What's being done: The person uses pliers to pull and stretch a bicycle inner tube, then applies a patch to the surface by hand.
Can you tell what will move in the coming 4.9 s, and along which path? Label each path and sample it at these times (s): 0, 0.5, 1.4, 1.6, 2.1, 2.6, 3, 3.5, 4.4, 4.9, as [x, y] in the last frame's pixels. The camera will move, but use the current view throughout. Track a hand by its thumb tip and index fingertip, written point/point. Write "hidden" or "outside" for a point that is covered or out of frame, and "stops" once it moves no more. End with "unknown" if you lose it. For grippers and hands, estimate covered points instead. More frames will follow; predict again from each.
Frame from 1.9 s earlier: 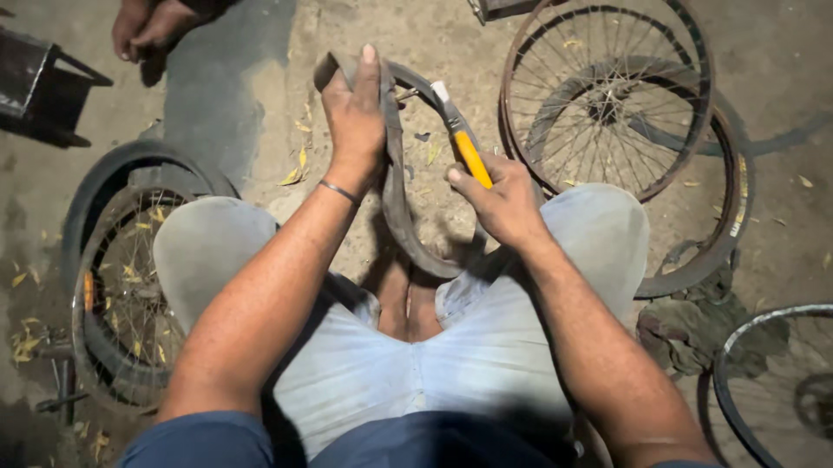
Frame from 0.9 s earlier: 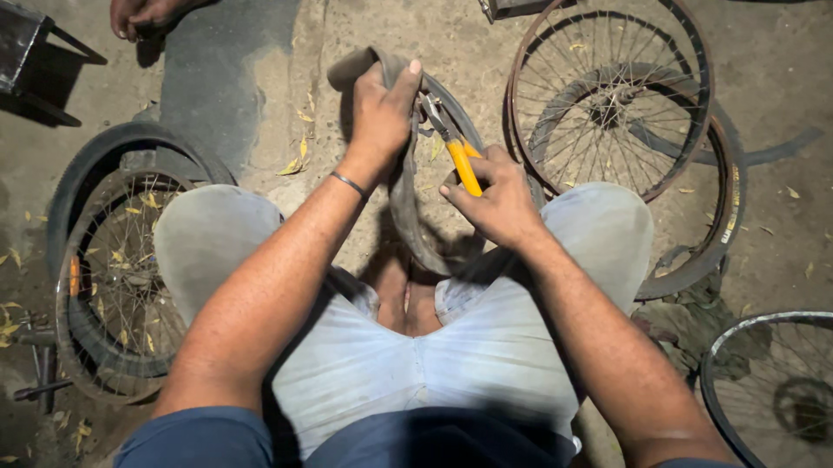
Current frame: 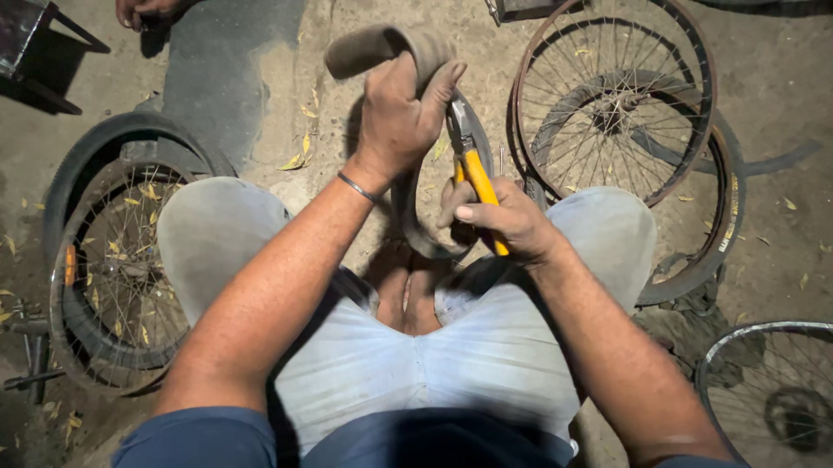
gray rubber inner tube: [406, 182] [426, 160] [412, 164] [416, 163] [416, 165] [422, 164] [423, 164] [427, 159] [415, 148] [406, 164]
yellow-handled pliers: [469, 156] [476, 135] [474, 137] [473, 138] [467, 149] [464, 145] [472, 135] [567, 153] [520, 120] [470, 153]
small brass valve stem: hidden hidden [441, 89] [444, 89] [442, 92] [450, 95] [447, 89] [446, 94] [438, 93] [431, 106]
left hand: [455, 67]/[439, 73] [441, 62]/[444, 83] [429, 44]/[435, 78] [434, 50]/[433, 76] [428, 48]/[432, 70] [430, 52]/[427, 79] [429, 61]/[434, 85] [401, 47]/[429, 77] [407, 40]/[435, 75] [429, 42]/[440, 77]
right hand: [463, 211]/[449, 219] [463, 185]/[462, 171] [464, 180]/[463, 161] [465, 180]/[464, 162] [461, 188]/[471, 158] [457, 183]/[463, 160] [463, 175]/[479, 164] [522, 136]/[537, 124] [485, 166]/[486, 159] [474, 187]/[484, 167]

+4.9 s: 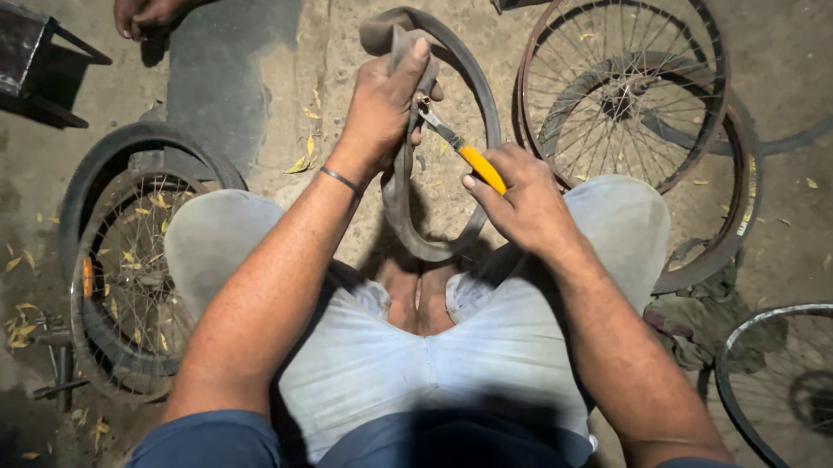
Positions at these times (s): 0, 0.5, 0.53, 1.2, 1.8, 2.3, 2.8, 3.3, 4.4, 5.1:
gray rubber inner tube: [401, 162] [397, 173] [396, 174] [392, 171] [394, 156] [414, 152] [406, 151] [409, 154] [402, 171] [408, 200]
yellow-handled pliers: [465, 149] [464, 154] [464, 155] [462, 170] [471, 139] [487, 126] [480, 133] [471, 133] [470, 128] [483, 121]
small brass valve stem: [423, 104] [424, 110] [425, 112] [424, 102] [422, 93] [441, 76] [427, 76] [434, 81] [437, 92] [455, 87]
left hand: [418, 39]/[432, 74] [432, 53]/[431, 87] [434, 55]/[431, 88] [443, 62]/[442, 90] [388, 36]/[416, 70] [412, 62]/[429, 58] [413, 55]/[412, 51] [411, 54]/[416, 59] [420, 55]/[426, 91] [454, 99]/[434, 93]
right hand: [470, 183]/[479, 163] [468, 185]/[481, 170] [468, 186]/[481, 171] [466, 203]/[451, 207] [471, 178]/[472, 178] [481, 164]/[488, 157] [477, 172]/[484, 160] [470, 175]/[476, 157] [468, 175]/[483, 151] [482, 147]/[508, 105]

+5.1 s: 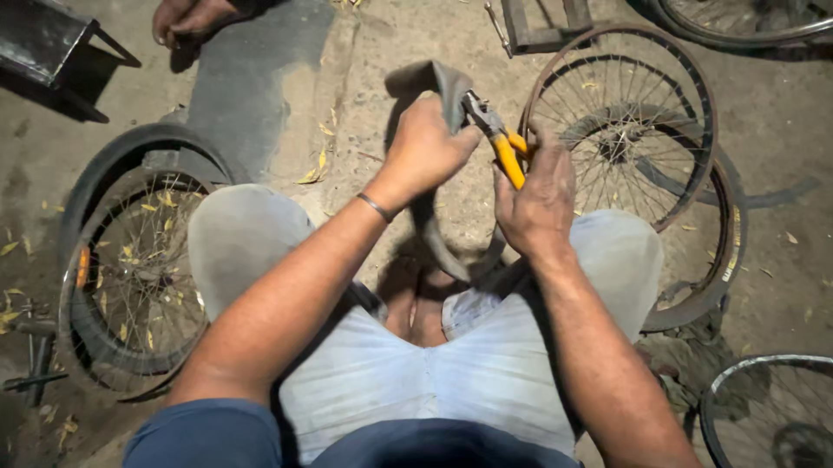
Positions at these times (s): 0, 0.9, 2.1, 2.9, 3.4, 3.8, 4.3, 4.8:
gray rubber inner tube: [424, 205] [403, 180] [388, 71] stops
yellow-handled pliers: [500, 138] [538, 157] [543, 112] [538, 116] [532, 117] [510, 145] [488, 154] [491, 158]
small brass valve stem: [476, 104] [545, 112] [491, 125] [494, 156] [496, 142] [447, 91] [467, 88] [462, 94]
left hand: [475, 115]/[456, 107] [469, 143]/[458, 146] [481, 141]/[486, 119] [492, 164]/[501, 146] [493, 149]/[498, 133] [448, 97]/[455, 83] [451, 98]/[466, 84] [452, 103]/[463, 92]
right hand: [496, 163]/[525, 125] [530, 198]/[500, 188] [514, 152]/[508, 140] [508, 156]/[510, 159] [508, 149]/[499, 155] [498, 177]/[491, 170] [494, 188]/[475, 184] [489, 189]/[484, 203]

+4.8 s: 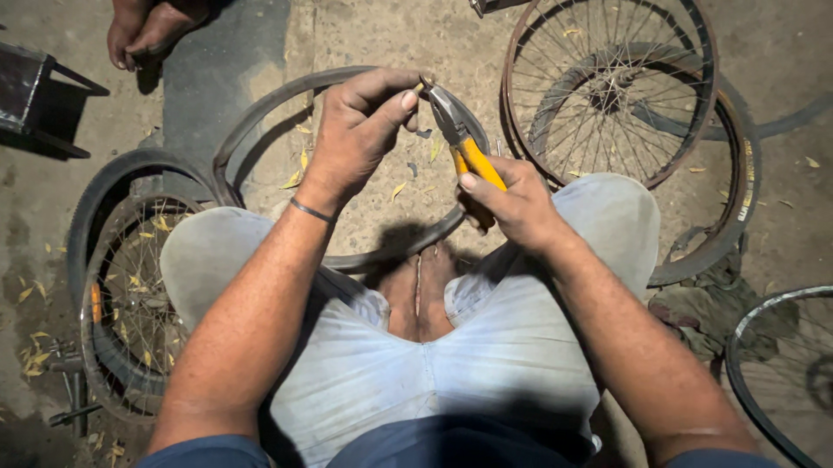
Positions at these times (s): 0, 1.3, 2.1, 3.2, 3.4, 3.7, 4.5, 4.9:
yellow-handled pliers: [465, 147] [464, 149] [454, 151] [463, 156] [464, 157] [459, 153] [462, 169] [453, 176]
small brass valve stem: [422, 86] [431, 97] [427, 85] [427, 90] [429, 91] [422, 92] [424, 109] [433, 109]
left hand: [413, 98]/[423, 84] [426, 103]/[427, 99] [423, 97]/[424, 90] [417, 101]/[423, 87] [420, 100]/[424, 87] [415, 99]/[417, 89] [416, 112]/[419, 99] [426, 113]/[431, 101]
right hand: [466, 181]/[465, 195] [458, 181]/[465, 188] [464, 173]/[459, 202] [481, 174]/[469, 204] [473, 180]/[465, 205] [459, 183]/[458, 198] [471, 188]/[463, 208] [464, 202]/[452, 223]

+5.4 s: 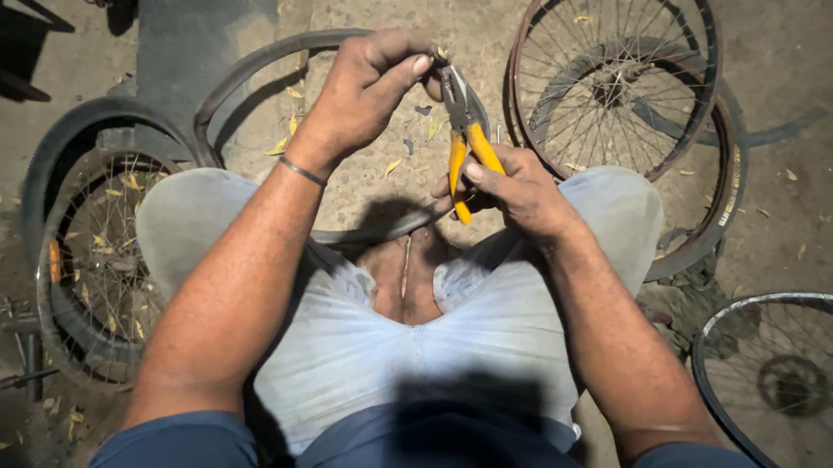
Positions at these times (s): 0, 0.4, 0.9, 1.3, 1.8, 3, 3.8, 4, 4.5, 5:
yellow-handled pliers: [466, 133] [466, 134] [471, 142] [475, 150] [468, 160] [470, 143] [462, 163] [468, 171] [468, 179] [427, 194]
small brass valve stem: [440, 55] [444, 61] [443, 67] [442, 75] [442, 90] [444, 69] [429, 97] [433, 106] [437, 110] [414, 60]
left hand: [427, 63]/[441, 62] [432, 69]/[446, 64] [431, 71]/[444, 66] [434, 75]/[454, 64] [435, 85]/[452, 82] [435, 75]/[445, 68] [426, 94]/[438, 92] [426, 105]/[431, 102] [425, 109]/[429, 108] [436, 88]/[425, 95]
right hand: [469, 167]/[449, 171] [474, 164]/[455, 175] [475, 165]/[469, 191] [486, 170]/[486, 200] [479, 181]/[477, 207] [484, 170]/[471, 196] [475, 184]/[463, 208] [481, 191]/[468, 217] [489, 190]/[492, 223] [437, 220]/[443, 218]

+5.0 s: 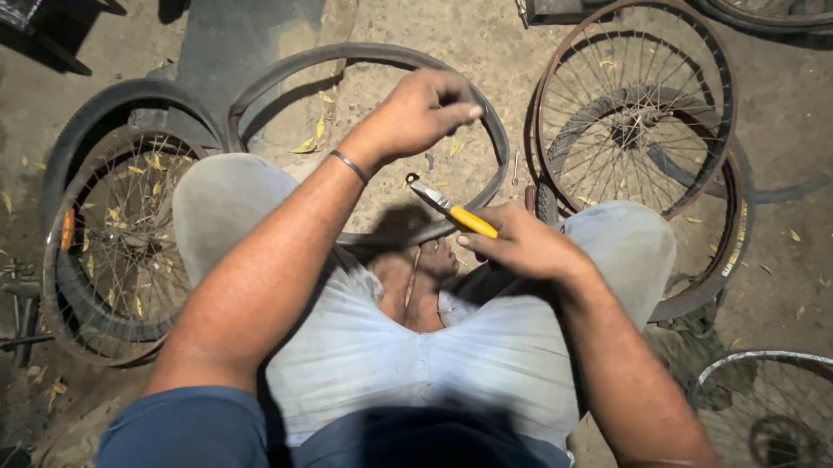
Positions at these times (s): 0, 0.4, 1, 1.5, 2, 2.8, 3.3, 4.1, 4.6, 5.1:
yellow-handled pliers: [456, 212] [490, 166] [500, 172] [520, 158] [579, 146] [510, 177] [555, 194] [554, 195] [547, 200] [549, 181]
small brass valve stem: [463, 87] [450, 57] [480, 79] [482, 89] [484, 98] [484, 139] [519, 136] [526, 146] [524, 167] [516, 163]
left hand: [478, 115]/[465, 120] [443, 59]/[450, 76] [468, 82]/[471, 99] [468, 110]/[454, 119] [480, 98]/[483, 99] [477, 119]/[487, 126] [499, 138]/[505, 127] [508, 142]/[508, 142] [514, 169]/[514, 159] [511, 164]/[509, 157]
right hand: [463, 237]/[467, 236] [488, 197]/[503, 195] [493, 199]/[517, 197] [509, 185]/[521, 173] [548, 156]/[560, 132] [487, 164]/[494, 152] [542, 146]/[541, 132] [535, 152]/[536, 139] [540, 146]/[539, 172] [526, 159]/[527, 172]

